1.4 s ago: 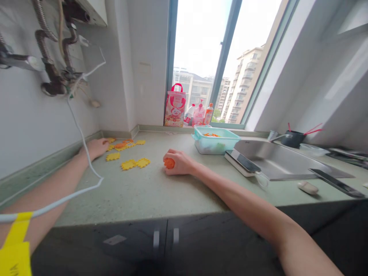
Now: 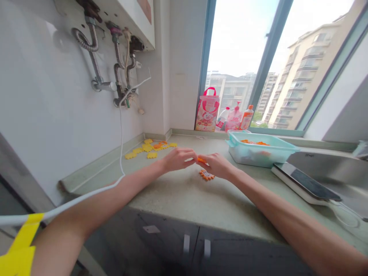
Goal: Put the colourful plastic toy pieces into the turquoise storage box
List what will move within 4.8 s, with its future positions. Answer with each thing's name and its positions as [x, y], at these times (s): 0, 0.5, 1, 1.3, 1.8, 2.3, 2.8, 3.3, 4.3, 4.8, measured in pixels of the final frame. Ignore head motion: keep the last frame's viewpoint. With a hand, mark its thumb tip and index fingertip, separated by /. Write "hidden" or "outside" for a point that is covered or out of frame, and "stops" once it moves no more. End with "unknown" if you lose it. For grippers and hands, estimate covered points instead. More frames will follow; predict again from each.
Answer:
orange toy tile with sticker: [206, 176] [206, 176] [207, 175] [210, 162] [196, 169] [199, 169] [199, 169] [200, 169] [201, 169] [226, 143]
orange toy tile: [202, 160] [207, 165] [209, 171] [210, 159] [198, 168] [200, 167] [201, 168] [202, 168] [203, 167] [227, 142]
orange toy tile: [158, 146] [161, 143] [165, 140] [191, 164] [200, 167] [201, 166] [202, 167] [203, 167] [204, 166] [229, 141]
orange toy tile: [163, 143] [163, 143] [163, 143] [163, 143] [163, 143] [163, 143] [162, 143] [162, 143] [164, 144] [186, 157]
left hand: [196, 160]/[196, 160] [162, 145]/[162, 145] [170, 145]/[168, 138] [192, 171]/[197, 157] [173, 146]/[176, 143] [163, 146]/[158, 149] [159, 146]/[148, 139] [154, 146]/[149, 143] [163, 147]/[166, 146] [185, 157]/[179, 162]
right hand: [198, 163]/[195, 161] [208, 167]/[202, 165] [208, 179]/[200, 170] [209, 166]/[203, 158] [195, 171]/[191, 164] [197, 172]/[192, 166] [197, 172]/[192, 166] [199, 174]/[194, 168] [200, 173]/[195, 167] [222, 145]/[219, 138]

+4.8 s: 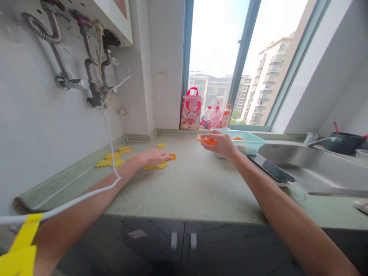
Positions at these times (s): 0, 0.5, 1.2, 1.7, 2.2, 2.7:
orange toy tile: [172, 157] [189, 169] [184, 164] [216, 136] [230, 134] hidden
left hand: [170, 157]/[165, 163] [184, 176]/[192, 170] [157, 144]/[158, 149] [154, 140]/[149, 144] [152, 143]/[146, 146] [142, 149]/[134, 145]
right hand: [203, 143]/[201, 137] [249, 124]/[251, 129] [177, 169]/[175, 161] [210, 135]/[218, 140] [240, 132]/[242, 138] [215, 137]/[214, 140]

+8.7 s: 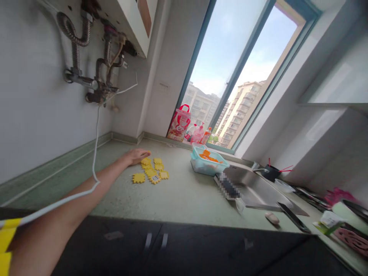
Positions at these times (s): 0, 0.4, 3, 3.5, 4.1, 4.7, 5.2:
yellow toy tile: [146, 164] [146, 164] hidden hidden [160, 168] [158, 167] [156, 166]
yellow toy tile: [159, 167] [159, 167] hidden hidden hidden [175, 174] [174, 165]

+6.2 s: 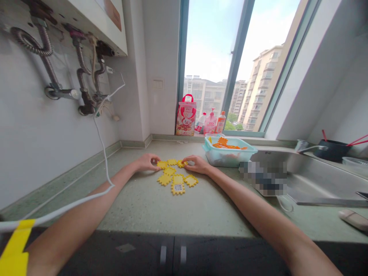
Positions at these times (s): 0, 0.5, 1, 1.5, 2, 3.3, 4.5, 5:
yellow toy tile: [162, 165] [169, 158] [171, 157] [172, 160] [176, 164] [177, 163] [215, 141] hidden
yellow toy tile: [181, 164] [182, 163] [182, 163] [182, 155] [177, 157] [179, 161] [217, 141] hidden
yellow toy tile: [172, 163] [172, 163] [172, 163] [173, 163] [177, 167] [178, 165] [215, 143] hidden
left hand: [160, 169]/[160, 163] [168, 162]/[165, 157] [171, 161]/[169, 157] [172, 165]/[169, 160] [176, 169]/[173, 163] [174, 168]/[175, 161] [157, 152]/[156, 152] [156, 150]/[154, 155]
right hand: [185, 166]/[181, 164] [186, 165]/[181, 162] [185, 166]/[183, 163] [184, 159]/[184, 156] [181, 162]/[179, 158] [178, 169]/[178, 162] [213, 140]/[215, 143] unknown

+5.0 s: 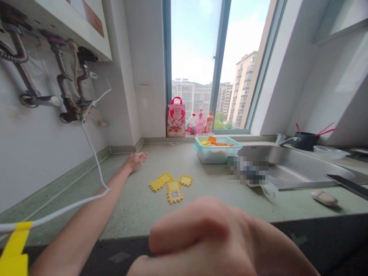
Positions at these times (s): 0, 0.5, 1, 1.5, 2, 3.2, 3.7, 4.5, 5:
yellow toy tile: [186, 181] [186, 181] [185, 180] [183, 168] [174, 169] stops
yellow toy tile: [165, 178] [165, 178] [165, 175] [168, 168] [169, 168] stops
left hand: [148, 154]/[147, 159] [148, 154]/[147, 160] [165, 173]/[157, 174] [168, 167]/[163, 173] [170, 169]/[166, 169] [171, 174]/[170, 169] [171, 175]/[170, 169] [171, 174]/[170, 169] [170, 173]/[170, 165]

